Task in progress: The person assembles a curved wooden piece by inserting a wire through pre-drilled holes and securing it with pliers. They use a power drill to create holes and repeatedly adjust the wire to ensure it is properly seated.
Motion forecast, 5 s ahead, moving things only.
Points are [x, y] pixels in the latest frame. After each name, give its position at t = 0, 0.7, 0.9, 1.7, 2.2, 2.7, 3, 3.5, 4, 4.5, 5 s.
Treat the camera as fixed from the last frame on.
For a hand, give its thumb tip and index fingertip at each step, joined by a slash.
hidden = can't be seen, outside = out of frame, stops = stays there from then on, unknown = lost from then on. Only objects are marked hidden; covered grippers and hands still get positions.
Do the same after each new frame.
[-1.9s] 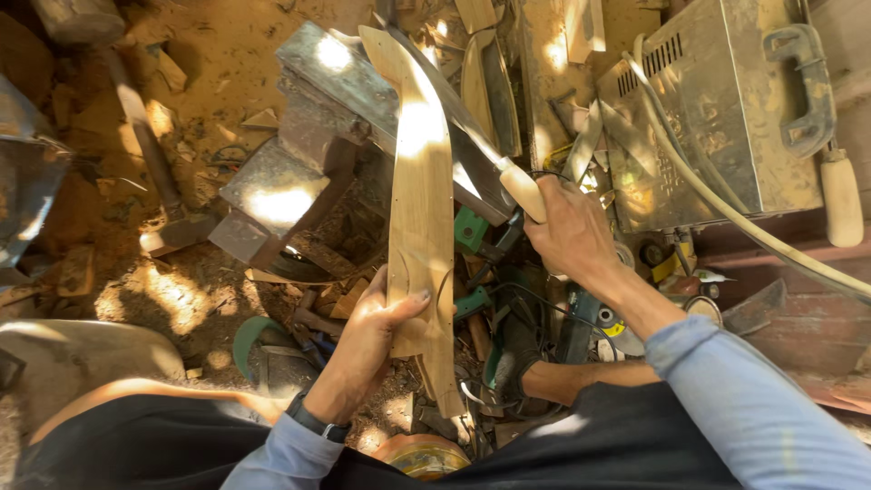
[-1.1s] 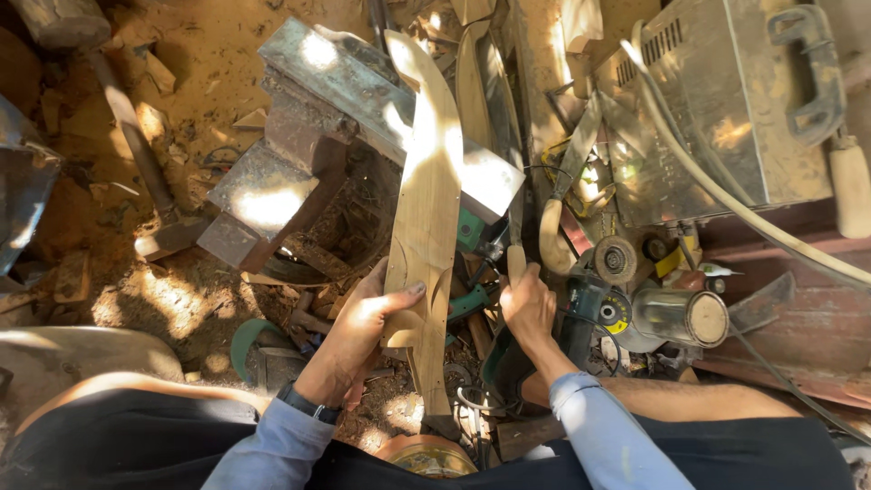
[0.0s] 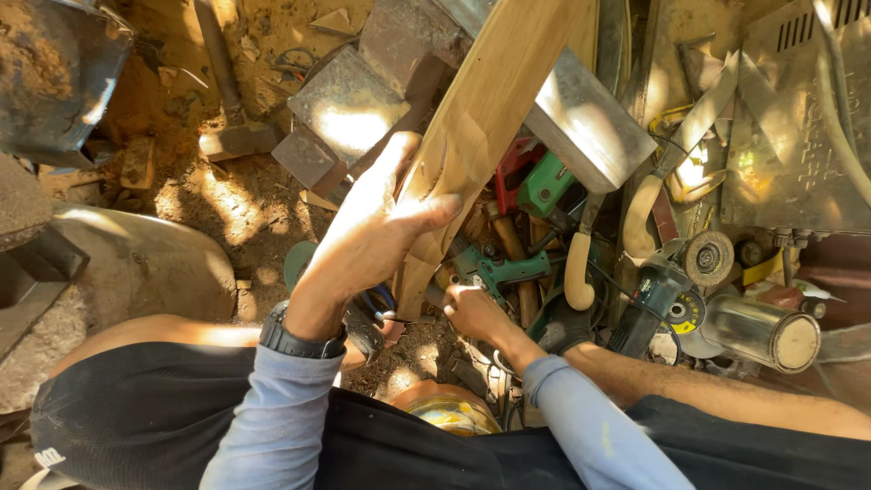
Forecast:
curved wooden sheath: [483, 116] [472, 124] [484, 97] [526, 129] [615, 119] [564, 114] [575, 110] [613, 101] [594, 75] [567, 104] [563, 118]
thin metal wire: hidden hidden hidden [577, 227] [576, 232] [504, 293] [514, 294] [542, 274] [530, 264] [509, 272] [501, 274]
left hand: [451, 209]/[432, 157] [444, 217]/[439, 161] [451, 218]/[440, 173] [513, 245]/[501, 190] [528, 231]/[544, 200] [494, 195]/[525, 173] [506, 178]/[532, 178] [542, 169]/[569, 149] [536, 160]/[556, 133] [505, 175]/[529, 160] [500, 177]/[527, 186]
right hand: [447, 310]/[451, 304] [459, 218]/[461, 212] [490, 158]/[492, 145] [633, 181]/[610, 194] [595, 256]/[586, 248] [517, 316]/[520, 298] [530, 318]/[531, 300] [565, 284]/[555, 279] [543, 278]/[537, 267] [522, 285]/[499, 278] [519, 280]/[511, 284]

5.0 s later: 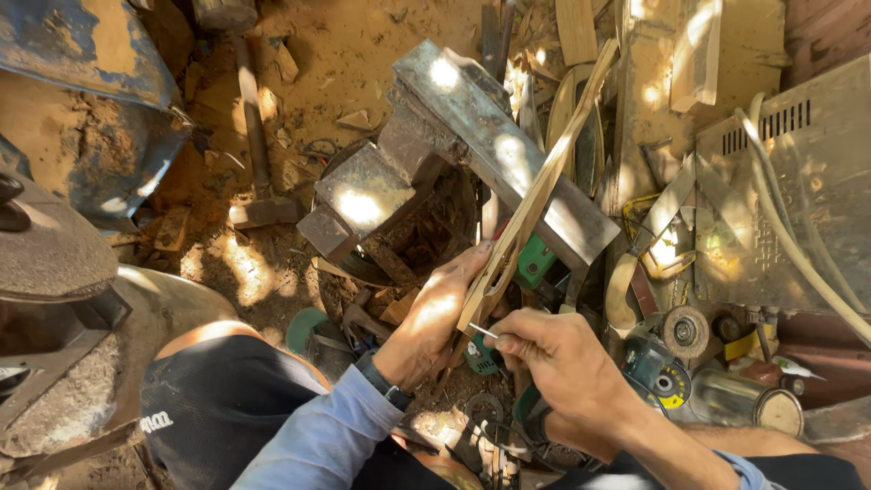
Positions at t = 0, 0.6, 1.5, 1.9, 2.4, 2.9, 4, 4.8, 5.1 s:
curved wooden sheath: [535, 204] [542, 198] [567, 207] [573, 207] [560, 193] [532, 189] [519, 197] [484, 189] [516, 198]
thin metal wire: [487, 332] [494, 339] [491, 357] [482, 366] [493, 356] [504, 392] [498, 408] [486, 341] [489, 346]
left hand: [485, 249]/[509, 257] [488, 248]/[513, 242] [503, 268]/[524, 254] [507, 273]/[529, 264] [499, 263]/[522, 248] [512, 270]/[509, 240] [514, 279]/[500, 244] [487, 255]/[478, 223] [518, 250]/[507, 206]
right hand: [502, 337]/[496, 341] [505, 340]/[483, 350] [502, 359]/[488, 363] [503, 368]/[493, 365] [507, 366]/[494, 357] [511, 372]/[504, 375] [514, 371]/[512, 362] [508, 369]/[518, 359] [406, 387]/[416, 375]

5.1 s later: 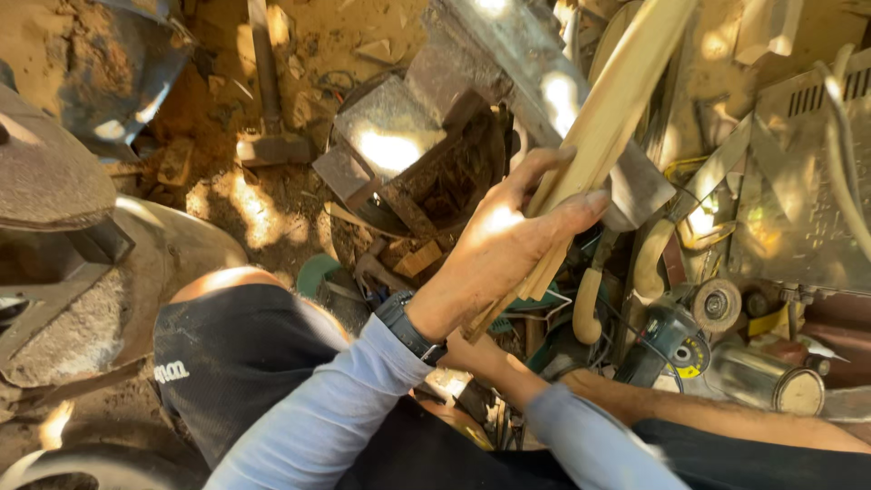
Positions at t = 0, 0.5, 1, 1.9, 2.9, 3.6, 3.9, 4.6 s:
curved wooden sheath: [596, 143] [578, 122] [589, 89] [547, 92] [560, 123] [546, 129] [552, 133] [553, 131]
thin metal wire: [542, 310] [558, 292] [598, 259] [617, 254] [621, 282] [574, 264] [567, 264] [584, 222]
blue-handled pliers: hidden hidden [568, 399] [594, 307] [580, 311] [621, 174] [638, 174] [654, 177]
left hand: [598, 205]/[576, 154] [566, 188]/[570, 147] [581, 168]/[558, 103] [556, 159]/[540, 107] [584, 257]/[573, 264] [534, 237]/[526, 236] [535, 241]/[530, 244] [504, 208]/[498, 169]
right hand: [422, 340]/[433, 329] [407, 312]/[419, 321] [588, 438]/[575, 418] [568, 336]/[597, 304] [553, 331]/[581, 328] [589, 207]/[636, 186] [591, 235]/[618, 196] [592, 238]/[563, 238]

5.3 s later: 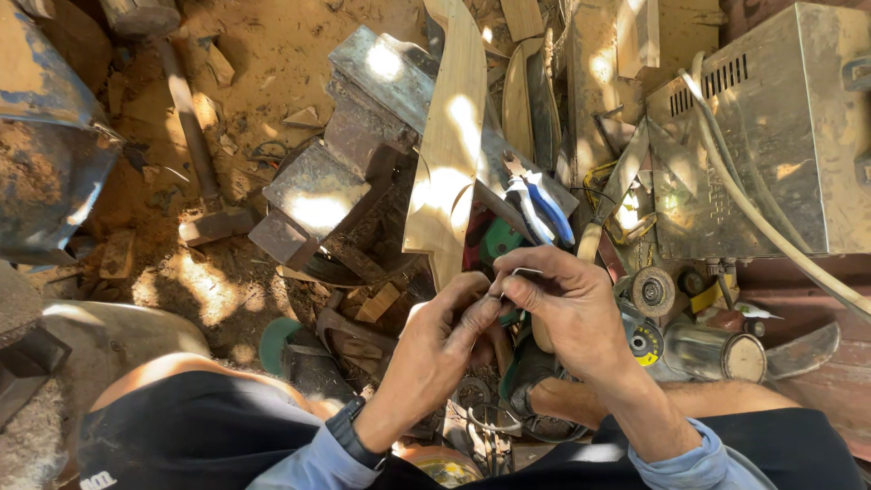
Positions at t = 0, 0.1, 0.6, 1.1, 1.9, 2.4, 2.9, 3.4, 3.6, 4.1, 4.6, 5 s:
curved wooden sheath: [449, 150] [449, 150] [449, 150] [449, 150] [449, 150] [449, 150] [449, 150] [449, 150] [449, 150] [444, 149] [465, 155] [440, 193]
thin metal wire: [520, 272] [517, 275] [495, 311] [497, 345] [489, 331] [489, 316] [480, 314] [480, 296] [490, 281] [522, 353] [556, 347] [500, 317]
left hand: [489, 303]/[488, 284] [487, 305]/[489, 293] [456, 334]/[475, 322] [454, 357]/[478, 343] [450, 348]/[470, 330] [459, 331]/[462, 324] [469, 322]/[473, 315] [476, 320]/[483, 308] [504, 329]/[509, 312] [434, 230]/[408, 218] [446, 280]/[437, 214] [447, 243]/[458, 186]
right hand: [510, 282]/[501, 269] [512, 286]/[509, 269] [536, 345]/[522, 308] [513, 350]/[537, 382] [508, 342]/[515, 330] [526, 318]/[528, 309] [493, 326]/[495, 312] [531, 295]/[530, 286] [502, 307]/[485, 299] [521, 297]/[508, 303] [535, 277]/[522, 289] [515, 316]/[517, 317]

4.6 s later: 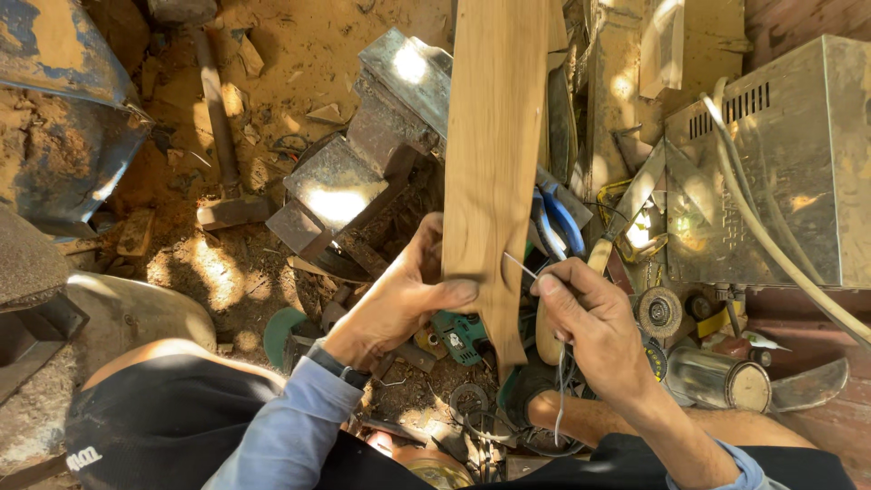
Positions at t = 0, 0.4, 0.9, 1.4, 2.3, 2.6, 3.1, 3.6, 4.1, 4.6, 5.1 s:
curved wooden sheath: [493, 157] [466, 191] [561, 179] [622, 156] [606, 201] [597, 215] [593, 230] [582, 231] [416, 225] [336, 184] [355, 231]
thin metal wire: [562, 354] [509, 320] [514, 281] [523, 286] [519, 305] [553, 396] [559, 400] [523, 316] [533, 314] [508, 209] [504, 183]
blue-handled pliers: [550, 218] [550, 218] [550, 218] [550, 218] [550, 218] [550, 218] [550, 218] [550, 218] [550, 218] [577, 218] [569, 274]
left hand: [460, 278]/[455, 214] [465, 241]/[479, 188] [505, 291]/[508, 256] [511, 306]/[509, 261] [500, 335]/[499, 293] [492, 342]/[497, 291] [488, 348]/[497, 300] [490, 345]/[495, 296] [462, 261]/[458, 269] [392, 207]/[382, 204] [403, 227]/[423, 231]
right hand: [546, 283]/[533, 294] [524, 320]/[525, 322] [524, 302]/[531, 287] [533, 306]/[541, 291] [527, 335]/[527, 317] [530, 322]/[527, 319] [536, 334]/[521, 330] [525, 332]/[528, 319] [468, 402]/[463, 382] [556, 251]/[586, 221] [566, 272]/[560, 293]

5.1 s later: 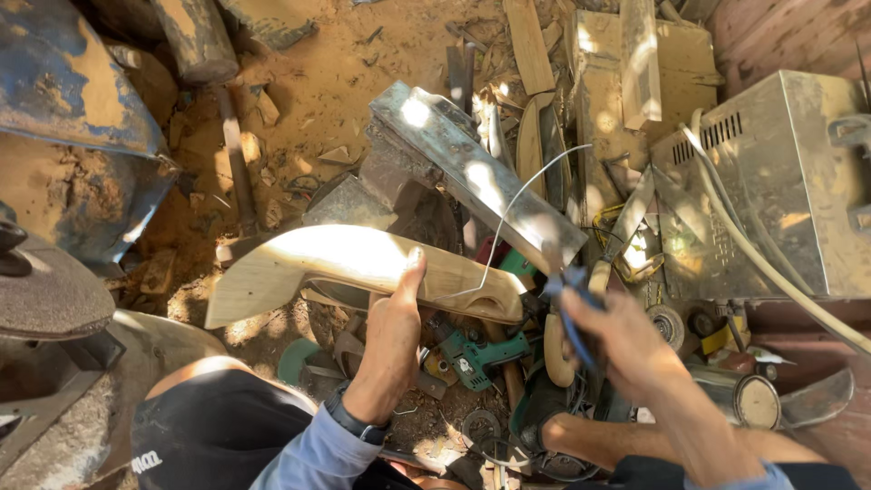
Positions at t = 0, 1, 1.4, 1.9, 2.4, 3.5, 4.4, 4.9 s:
curved wooden sheath: [374, 261] [381, 278] [380, 279] [385, 273] [398, 236] [454, 250] [518, 274] [524, 285]
thin metal wire: [506, 215] [507, 217] [506, 219] [518, 227] [541, 220] [508, 262] [529, 296] [535, 304]
blue-handled pliers: [569, 297] [496, 343] [492, 339] [491, 347] [496, 332] [554, 238] [577, 267] [577, 267]
left hand: [414, 256]/[432, 260] [421, 271]/[456, 277] [424, 272]/[453, 277] [460, 290]/[458, 292] [461, 297]/[455, 266] [483, 310]/[479, 308] [516, 326]/[504, 266] [515, 343]/[518, 275]
right hand: [568, 296]/[563, 317] [501, 382]/[513, 349] [506, 380]/[509, 344] [486, 376]/[509, 356] [487, 359]/[511, 344] [530, 273]/[563, 248] [541, 315]/[546, 301] [535, 317]/[541, 302]

